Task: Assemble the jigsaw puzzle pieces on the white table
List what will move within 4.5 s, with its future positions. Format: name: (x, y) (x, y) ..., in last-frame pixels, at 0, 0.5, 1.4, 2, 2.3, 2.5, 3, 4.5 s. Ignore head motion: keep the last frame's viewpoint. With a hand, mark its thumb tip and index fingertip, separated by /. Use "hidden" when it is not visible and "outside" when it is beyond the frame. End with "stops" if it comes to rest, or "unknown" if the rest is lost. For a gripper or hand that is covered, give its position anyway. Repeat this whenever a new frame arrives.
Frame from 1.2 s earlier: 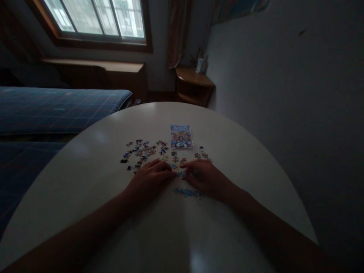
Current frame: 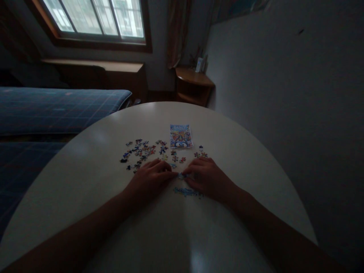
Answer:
left hand: (171, 177)/(178, 176) (173, 178)/(177, 177) (172, 178)/(179, 176) (176, 180)/(179, 179) (181, 184)/(183, 183) (179, 185)/(183, 183) (178, 184)/(179, 183) (169, 181)/(167, 183)
right hand: (186, 179)/(183, 176) (183, 184)/(186, 178) (184, 182)/(183, 177) (189, 179)/(185, 175) (188, 178)/(187, 177) (188, 177)/(189, 177) (188, 179)/(188, 179) (214, 178)/(213, 175)

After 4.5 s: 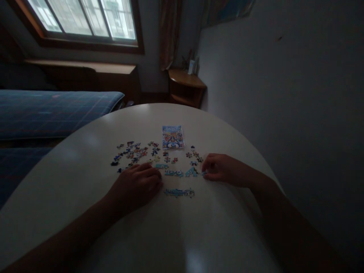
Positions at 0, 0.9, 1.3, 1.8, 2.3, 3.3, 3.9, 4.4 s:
left hand: (161, 181)/(159, 184) (162, 182)/(166, 180) (158, 179)/(164, 173) (158, 175)/(162, 173) (161, 174)/(163, 174) (161, 175)/(161, 177) stops
right hand: (206, 176)/(204, 174) (208, 178)/(209, 173) (207, 177)/(208, 175) (183, 174)/(180, 168) (175, 176)/(174, 173) (178, 176)/(177, 173) (173, 178)/(170, 171) (171, 178)/(168, 173)

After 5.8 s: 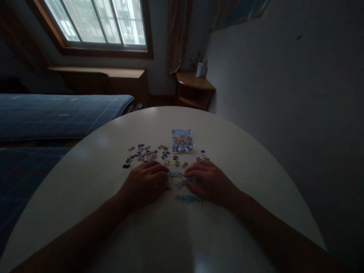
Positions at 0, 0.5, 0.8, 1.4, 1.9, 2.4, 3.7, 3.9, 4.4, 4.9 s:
left hand: (168, 178)/(169, 179) (170, 181)/(173, 180) (172, 191)/(182, 180) (165, 189)/(167, 190) (156, 173)/(159, 173) (157, 172)/(164, 166) (133, 154)/(137, 153) (136, 153)/(138, 154) (141, 157)/(142, 159) (134, 170)/(134, 170)
right hand: (187, 184)/(185, 179) (187, 185)/(185, 181) (202, 177)/(199, 176) (210, 181)/(207, 179) (217, 179)/(220, 180) (215, 175)/(217, 178) (211, 168)/(206, 163) (211, 168)/(206, 164) (210, 164)/(206, 161) (209, 163)/(205, 160)

